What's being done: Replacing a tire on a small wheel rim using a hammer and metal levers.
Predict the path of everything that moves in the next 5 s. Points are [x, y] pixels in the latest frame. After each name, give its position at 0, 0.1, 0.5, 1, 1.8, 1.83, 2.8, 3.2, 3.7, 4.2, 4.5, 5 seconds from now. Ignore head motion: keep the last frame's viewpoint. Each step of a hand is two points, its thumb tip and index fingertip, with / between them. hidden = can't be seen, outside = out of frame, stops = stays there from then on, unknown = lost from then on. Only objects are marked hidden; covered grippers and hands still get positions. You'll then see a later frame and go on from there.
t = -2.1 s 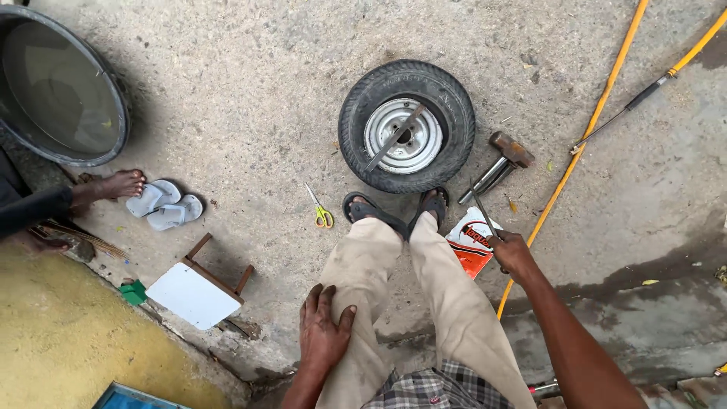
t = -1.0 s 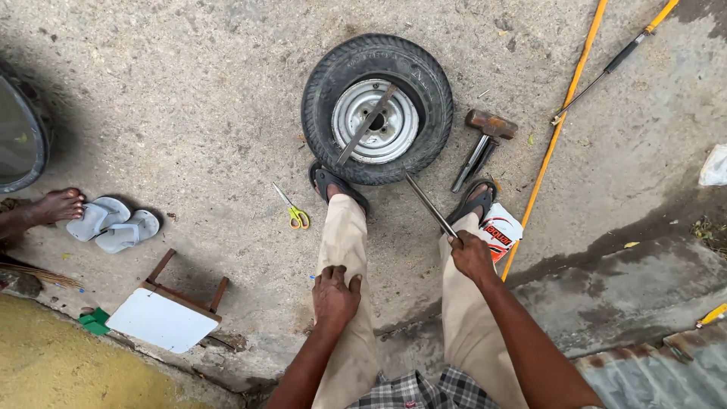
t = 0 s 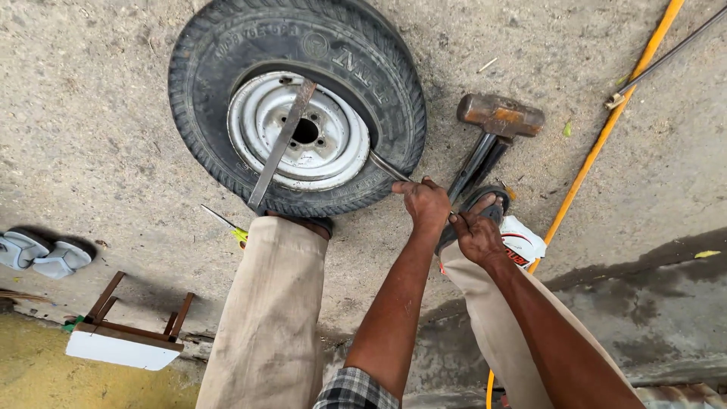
steel tire lever with curved tip: [418, 191] [415, 184] [401, 180] [404, 222] [335, 245] [333, 246] [320, 239] [301, 200] [304, 204] [379, 252] [388, 231] [381, 231]
left hand: [427, 173]/[401, 185] [425, 176]/[402, 183] [409, 181]/[399, 187] [404, 193]/[400, 196] [361, 234]/[350, 239] [359, 234]/[348, 239] [352, 218]/[339, 223] [329, 183]/[311, 191] [324, 201]/[313, 198] [389, 240]/[369, 233] [396, 220]/[362, 214] [386, 214]/[377, 221]
right hand: [451, 214]/[454, 222] [447, 214]/[451, 224] [434, 213]/[439, 225] [431, 247]/[418, 271] [322, 296]/[308, 307] [317, 297]/[303, 308] [297, 274]/[287, 287] [252, 225]/[242, 232] [264, 241]/[260, 246] [388, 294]/[388, 304] [415, 263]/[411, 273] [401, 258]/[400, 274]

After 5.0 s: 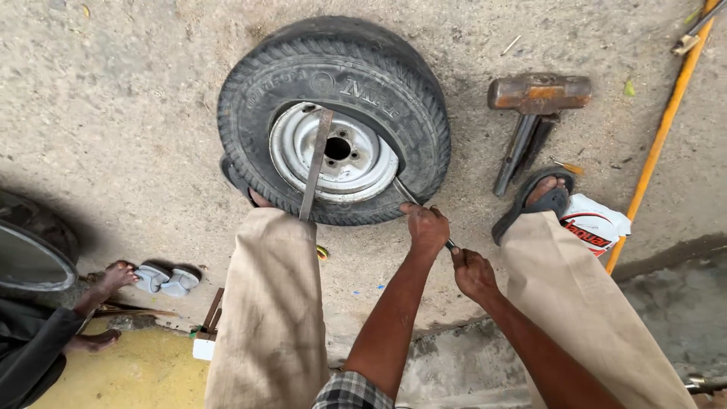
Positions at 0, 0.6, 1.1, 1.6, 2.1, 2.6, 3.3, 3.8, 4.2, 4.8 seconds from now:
steel tire lever with curved tip: [429, 220] [433, 240] [391, 240] [352, 237] [330, 219] [404, 246] [393, 251] [360, 251] [307, 211] [377, 255]
left hand: [432, 203]/[425, 211] [433, 228]/[417, 216] [402, 216]/[392, 209] [380, 216]/[374, 218] [355, 212]/[348, 208] [415, 236]/[390, 230] [403, 253]/[395, 241] [384, 229]/[378, 232] [325, 181]/[324, 194] [371, 228]/[382, 241]
right hand: [452, 245]/[455, 260] [453, 256]/[444, 291] [399, 271]/[388, 291] [345, 254]/[325, 272] [304, 250]/[299, 262] [419, 273]/[407, 288] [403, 266]/[395, 301] [361, 256]/[341, 278] [302, 202]/[278, 218] [388, 276]/[374, 298]

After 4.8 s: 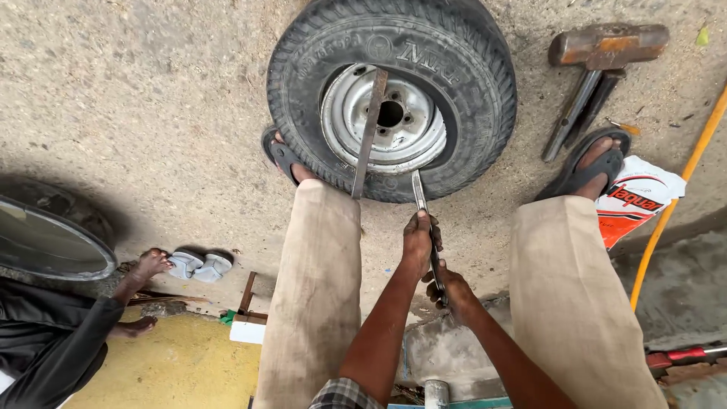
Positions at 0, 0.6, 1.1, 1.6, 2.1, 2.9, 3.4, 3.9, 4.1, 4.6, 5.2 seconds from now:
small black tire on white rim: [391, 98] [391, 98] [391, 98] [391, 98] [391, 98] [391, 98] [394, 77] [397, 77] [408, 79] [410, 70] [410, 70]
steel tire lever with curved tip: [429, 239] [420, 240] [419, 242] [381, 158] [429, 206] [445, 192] [455, 254] [468, 226] [512, 204] [512, 173] [509, 173]
flat rusty metal lever: [369, 135] [369, 135] [369, 135] [369, 135] [361, 114] outside hidden hidden hidden hidden hidden
left hand: [423, 211]/[435, 224] [418, 200]/[424, 217] [419, 184]/[425, 203] [397, 146]/[397, 159] [379, 170]/[361, 160] [232, 4]/outside [436, 87]/[407, 87] [424, 69]/[405, 67] [360, 55]/[381, 54] [453, 121]/[425, 123] [503, 151]/[488, 159]
right hand: [441, 260]/[427, 282] [431, 254]/[419, 283] [430, 256]/[415, 283] [385, 146]/[375, 151] [434, 223]/[417, 224] [450, 231]/[441, 237] [471, 275]/[470, 281] [474, 262]/[471, 273] [510, 242]/[495, 250] [548, 207]/[549, 218] [545, 191]/[546, 208]

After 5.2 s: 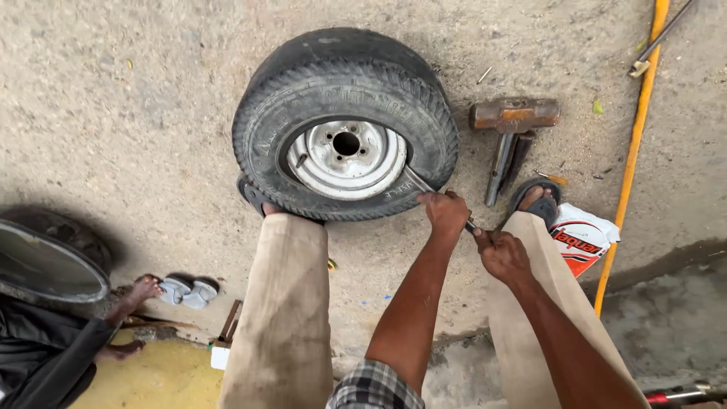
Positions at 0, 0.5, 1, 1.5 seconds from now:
steel tire lever with curved tip: [449, 208] [413, 242] [315, 215] [387, 249]
left hand: [449, 188]/[436, 193] [417, 202]/[414, 205] [342, 191]/[333, 195] [378, 225]/[389, 235]
right hand: [471, 226]/[476, 242] [427, 260]/[406, 282] [303, 248]/[292, 253] [401, 278]/[390, 293]

